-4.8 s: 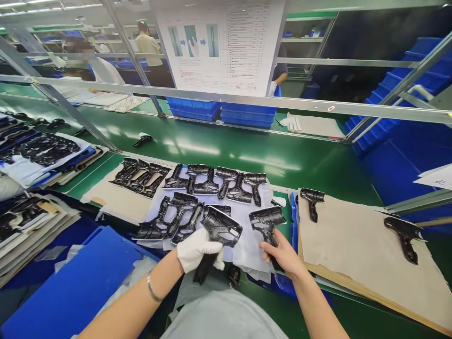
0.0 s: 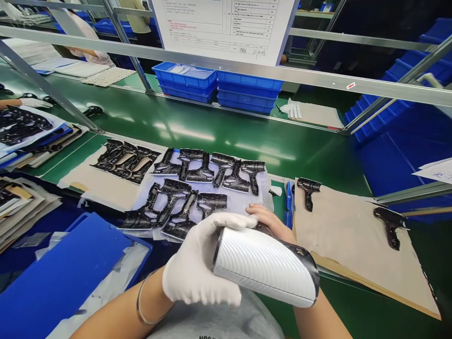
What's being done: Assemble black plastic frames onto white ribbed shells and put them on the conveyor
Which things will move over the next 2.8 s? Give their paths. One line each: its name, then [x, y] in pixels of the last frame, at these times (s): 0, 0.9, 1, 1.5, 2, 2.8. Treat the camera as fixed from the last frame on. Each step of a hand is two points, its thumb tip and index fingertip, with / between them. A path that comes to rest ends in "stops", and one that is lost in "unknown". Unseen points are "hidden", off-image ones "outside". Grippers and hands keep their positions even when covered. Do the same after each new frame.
black and white ribbed shell half: [263, 277] [241, 247] [237, 240] [262, 149] [260, 144] [191, 110]
black and white ribbed shell half: [267, 256] [244, 231] [241, 223] [263, 152] [261, 145] [191, 110]
black and white ribbed shell half: [235, 180] [235, 180] [235, 180] [235, 180] [235, 180] [241, 167]
left hand: [245, 331]/[243, 230] [222, 203]/[244, 219] [224, 205]/[243, 213] [225, 201]/[226, 198] [213, 192]/[222, 187] [239, 168]/[237, 171]
right hand: [254, 232]/[247, 220] [278, 214]/[265, 198] [275, 214]/[260, 198] [278, 164]/[278, 169] [267, 154]/[271, 153] [249, 180]/[258, 181]

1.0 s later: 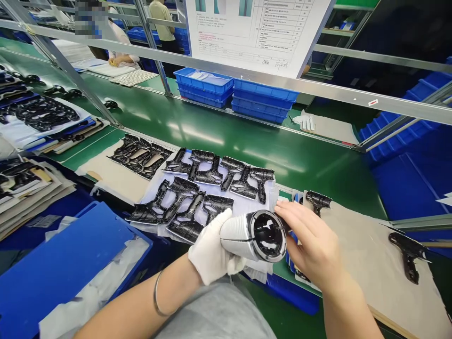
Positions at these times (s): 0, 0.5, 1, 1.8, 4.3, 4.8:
black and white ribbed shell half: [251, 245] [278, 158] [272, 153] [215, 117] stops
black and white ribbed shell half: [255, 229] [278, 161] [273, 154] [215, 117] stops
black and white ribbed shell half: [244, 186] [244, 186] [244, 186] [251, 173] [223, 186] [216, 177]
black and white ribbed shell half: [263, 179] [263, 179] [263, 179] [266, 179] [235, 185] [225, 180]
left hand: [233, 209]/[252, 220] [232, 206]/[233, 202] [221, 195]/[230, 191] [249, 174]/[246, 177] [222, 203]/[222, 160] unknown
right hand: [286, 224]/[273, 206] [287, 175]/[287, 179] [277, 163]/[280, 163] [257, 187]/[266, 190] unknown

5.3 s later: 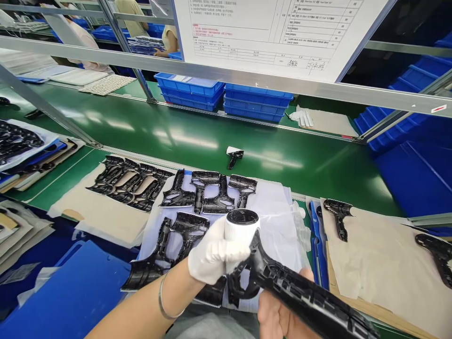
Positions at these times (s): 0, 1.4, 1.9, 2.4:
black and white ribbed shell half: [242, 240] [287, 276] [288, 287] [280, 287]
black and white ribbed shell half: [250, 247] [287, 254] [293, 271] [288, 274]
left hand: [255, 255]/[260, 233] [271, 302]/[261, 223] [277, 328]/[267, 234] [273, 312]/[267, 242]

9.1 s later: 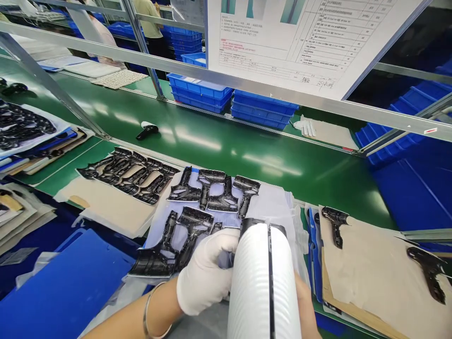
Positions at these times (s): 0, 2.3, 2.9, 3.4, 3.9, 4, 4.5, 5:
black and white ribbed shell half: [249, 281] [248, 283] [259, 245] [285, 272] [324, 313] [305, 316] [276, 302] [259, 265]
black and white ribbed shell half: [282, 281] [266, 285] [264, 253] [286, 250] [323, 287] [307, 290] [289, 287] [267, 249]
right hand: [271, 268]/[254, 247] [286, 292]/[241, 320] [264, 298]/[242, 279] [259, 282]/[243, 256] unknown

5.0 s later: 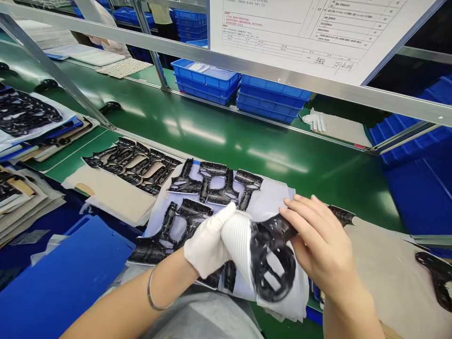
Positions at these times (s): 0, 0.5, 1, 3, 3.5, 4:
black and white ribbed shell half: [254, 264] [310, 164] [292, 171] [274, 154] stops
black and white ribbed shell half: [264, 248] [311, 165] [293, 171] [274, 154] stops
black and white ribbed shell half: [224, 193] [224, 193] [224, 193] [256, 261] [246, 266] [252, 263]
black and white ribbed shell half: [249, 185] [249, 185] [249, 185] [292, 262] [280, 269] [288, 269]
left hand: [236, 204]/[254, 221] [231, 216]/[235, 213] [230, 211]/[229, 203] [251, 254]/[256, 231] [254, 264]/[259, 236] [260, 268]/[260, 237]
right hand: [297, 229]/[279, 211] [306, 173]/[307, 176] [291, 174]/[294, 172] unknown

